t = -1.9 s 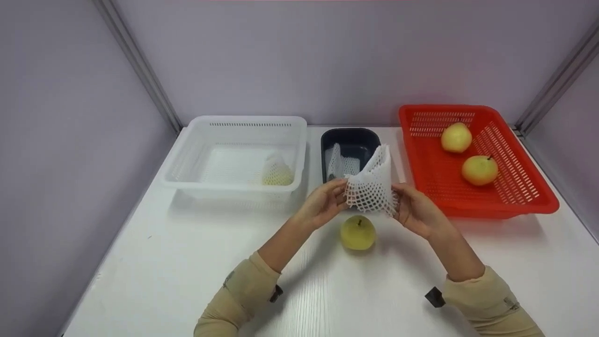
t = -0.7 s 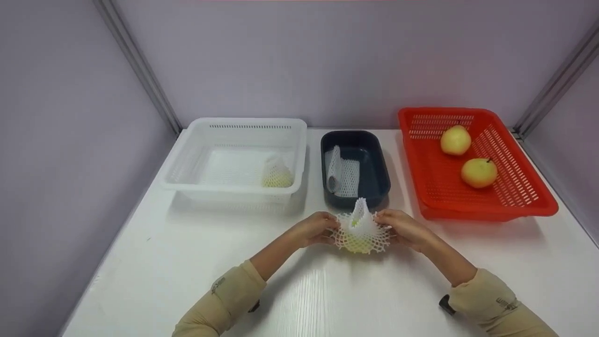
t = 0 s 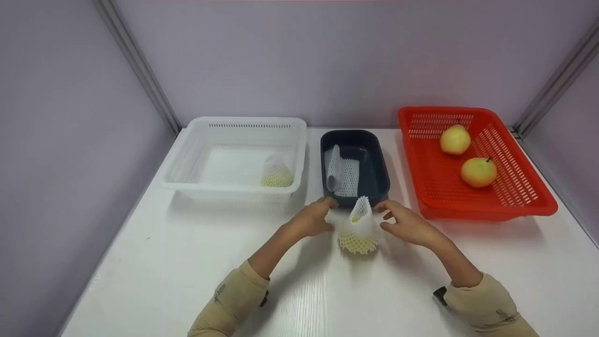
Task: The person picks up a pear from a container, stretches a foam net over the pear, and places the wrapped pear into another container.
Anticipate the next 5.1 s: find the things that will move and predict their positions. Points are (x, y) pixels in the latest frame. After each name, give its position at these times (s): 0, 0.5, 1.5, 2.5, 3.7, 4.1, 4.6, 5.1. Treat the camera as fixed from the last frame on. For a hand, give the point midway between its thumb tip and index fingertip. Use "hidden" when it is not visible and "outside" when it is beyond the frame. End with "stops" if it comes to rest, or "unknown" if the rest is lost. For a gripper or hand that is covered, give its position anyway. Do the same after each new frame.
yellow pear: (358, 239) (359, 238) (360, 237) (361, 236) (371, 171) (372, 163) (367, 162) (364, 160)
white foam net: (358, 229) (361, 224) (360, 229) (360, 232) (370, 169) (372, 162) (366, 162) (363, 158)
left hand: (335, 218) (354, 227) (352, 232) (349, 238) (353, 179) (355, 168) (348, 166) (341, 163)
right hand: (376, 219) (363, 228) (363, 227) (362, 232) (378, 173) (381, 163) stops

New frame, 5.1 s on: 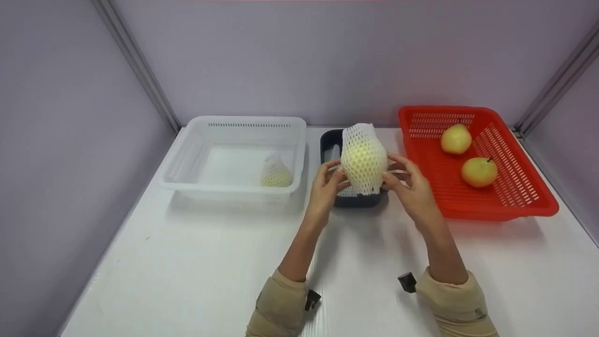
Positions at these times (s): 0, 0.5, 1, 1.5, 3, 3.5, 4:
yellow pear: (364, 160) (353, 167) (359, 170) (363, 172) (374, 175) (379, 177) (373, 184)
white foam net: (363, 158) (352, 164) (359, 167) (362, 170) (375, 173) (379, 175) (373, 180)
left hand: (341, 163) (344, 167) (348, 161) (352, 164) (356, 174) (358, 180) (362, 183)
right hand: (383, 165) (370, 177) (379, 170) (384, 166) (393, 163) (400, 165) (394, 167)

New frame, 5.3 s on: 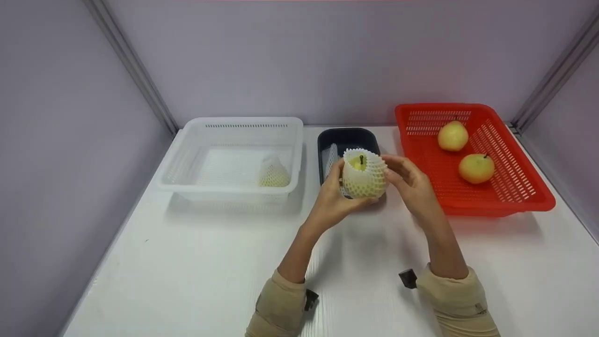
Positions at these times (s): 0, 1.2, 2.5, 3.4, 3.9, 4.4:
yellow pear: (363, 177) (264, 143) (244, 168) (245, 172) stops
white foam net: (363, 176) (260, 140) (243, 165) (245, 169) stops
left hand: (362, 178) (260, 141) (237, 162) (240, 169) (238, 162) (262, 142)
right hand: (382, 164) (301, 179) (289, 177) (289, 177) (312, 170) (362, 158)

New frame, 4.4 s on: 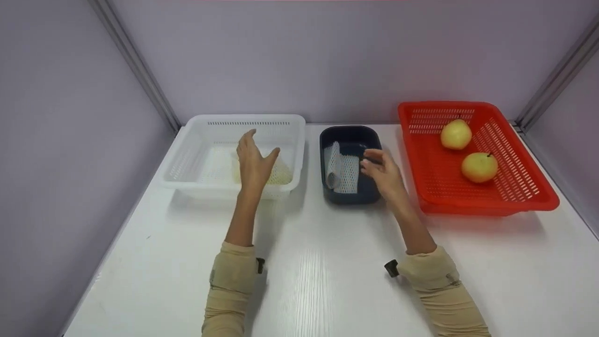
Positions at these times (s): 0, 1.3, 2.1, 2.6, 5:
left hand: (264, 140) (434, 185) stops
right hand: (364, 156) (440, 158) (457, 149) (473, 137) unknown

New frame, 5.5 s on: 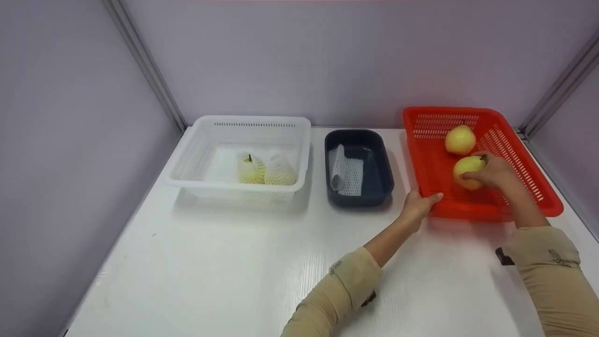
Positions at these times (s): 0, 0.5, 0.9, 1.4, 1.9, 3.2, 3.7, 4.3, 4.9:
yellow pear: (471, 172) (463, 168) (452, 168) (417, 176) (382, 190) (362, 202) (358, 216) (357, 221) (357, 222)
left hand: (437, 191) (437, 192) (426, 188) (402, 186) (378, 192) (359, 204) (351, 218) stops
right hand: (466, 167) (458, 162) (446, 162) (412, 171) (377, 189) (364, 201) (359, 216) (360, 220) (358, 222)

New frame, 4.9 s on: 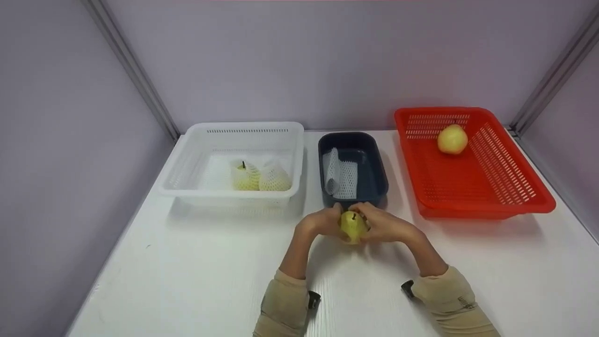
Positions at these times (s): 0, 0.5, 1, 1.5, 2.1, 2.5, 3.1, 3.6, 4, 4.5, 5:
white foam net: (332, 171) (332, 171) (332, 171) (332, 171) (332, 171) (336, 171) (342, 166) (355, 154) (358, 153) (362, 157) (365, 160)
left hand: (344, 224) (345, 215) (326, 187) (326, 187) (328, 188) (325, 188) (325, 188) (326, 188) (326, 187) (323, 178) (332, 177)
right hand: (353, 225) (351, 224) (354, 208) (355, 170) (340, 165) (337, 170) (351, 173) (363, 169) (366, 170) (368, 175) (371, 177)

